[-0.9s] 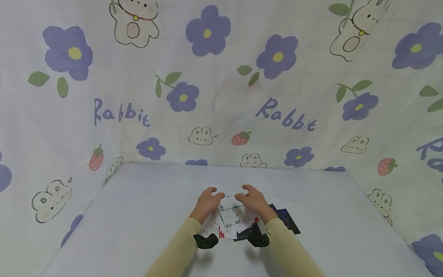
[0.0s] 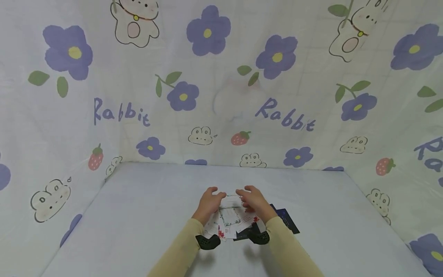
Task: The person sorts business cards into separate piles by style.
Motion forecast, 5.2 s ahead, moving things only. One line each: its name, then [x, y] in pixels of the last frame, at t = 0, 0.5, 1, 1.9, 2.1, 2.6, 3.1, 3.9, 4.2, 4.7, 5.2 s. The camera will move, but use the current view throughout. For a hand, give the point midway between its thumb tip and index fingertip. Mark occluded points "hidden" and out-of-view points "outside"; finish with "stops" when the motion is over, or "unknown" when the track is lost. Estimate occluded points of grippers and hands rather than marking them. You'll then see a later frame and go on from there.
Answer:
white business card with green leafy border: [231, 202] [228, 201] [219, 208] [192, 243] [192, 244] [192, 248] [192, 249] [196, 249] stops
left hand: [224, 185] [221, 183] [211, 192] [182, 219] [183, 220] [184, 222] [184, 223] [188, 200] [197, 188] stops
right hand: [244, 185] [243, 185] [238, 189] [215, 215] [216, 216] [216, 219] [216, 220] [238, 201] [260, 189] [269, 188] [268, 188]

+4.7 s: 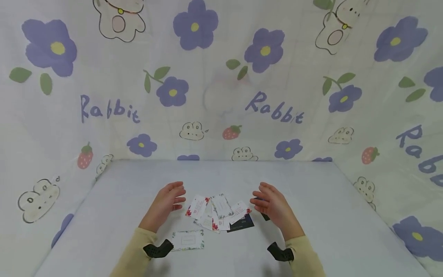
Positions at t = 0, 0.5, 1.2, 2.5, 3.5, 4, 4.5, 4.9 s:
white business card with green leafy border: [221, 205] [221, 205] [221, 205] [222, 206] [225, 202] [219, 204] [195, 216] [186, 226]
left hand: [190, 181] [189, 181] [190, 181] [227, 182] [226, 178] [215, 181] [186, 197] [176, 207]

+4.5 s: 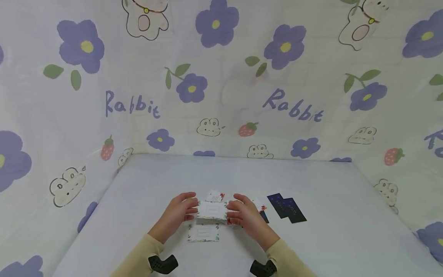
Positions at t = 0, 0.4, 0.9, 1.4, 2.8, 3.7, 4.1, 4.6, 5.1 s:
white business card with green leafy border: [213, 210] [204, 219] [203, 224] [203, 230] stops
left hand: [203, 192] [193, 201] [191, 205] [193, 209] [207, 183] [215, 178] stops
right hand: [234, 193] [226, 198] [225, 201] [224, 208] [252, 188] [276, 179] [273, 180] [269, 181] [264, 184]

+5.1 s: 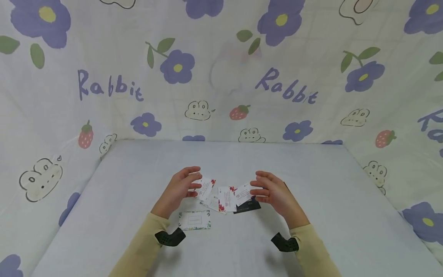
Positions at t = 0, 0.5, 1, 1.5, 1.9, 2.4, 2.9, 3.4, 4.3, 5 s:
white business card with small green sprigs: [213, 202] [213, 202] [213, 202] [213, 202] [213, 202] [215, 201] [213, 199] [215, 197] [196, 209] [195, 216]
white business card with red flowers: [207, 189] [207, 189] [207, 184] [194, 180] [191, 184] stops
white business card with red flowers: [227, 199] [227, 199] [226, 196] [232, 191] stops
left hand: [206, 168] [208, 171] [220, 183] [210, 179] [216, 181] [210, 179] [206, 176] [205, 174] [185, 187] [183, 195]
right hand: [256, 171] [243, 178] [222, 189] [236, 184] [234, 186] [237, 185] [239, 184] [241, 182] [221, 189] [218, 194]

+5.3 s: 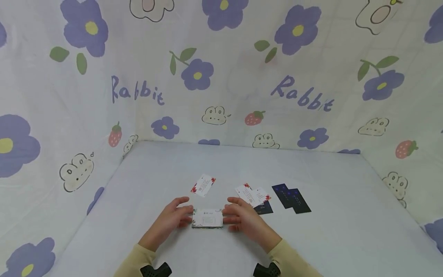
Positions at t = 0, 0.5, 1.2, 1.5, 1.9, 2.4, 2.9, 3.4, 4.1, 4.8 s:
white business card with small green sprigs: [208, 218] [208, 218] [210, 219] [226, 219] stops
left hand: [197, 197] [197, 198] [198, 198] [201, 186] [211, 170] [212, 168] [212, 169] [213, 170] [215, 170] [232, 172]
right hand: [230, 197] [228, 198] [229, 198] [239, 189] [273, 175] [284, 172] [286, 171] [285, 171] [285, 172] [280, 181]

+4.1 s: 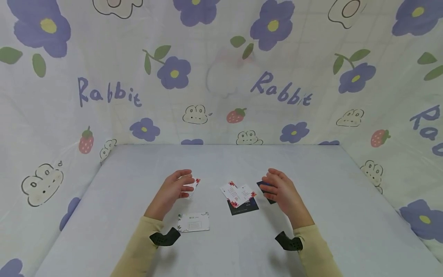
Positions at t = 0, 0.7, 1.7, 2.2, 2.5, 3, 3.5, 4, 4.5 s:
white business card with red flowers: [233, 195] [233, 195] [235, 195] [231, 192] [227, 189] [231, 193] [229, 203] [230, 210] [231, 213]
left hand: [198, 171] [216, 171] [237, 175] [228, 171] [223, 169] [218, 179] [215, 188] [217, 193] [220, 197]
right hand: [268, 168] [264, 178] [254, 188] [254, 182] [252, 178] [253, 178] [249, 188] [248, 197] [248, 200]

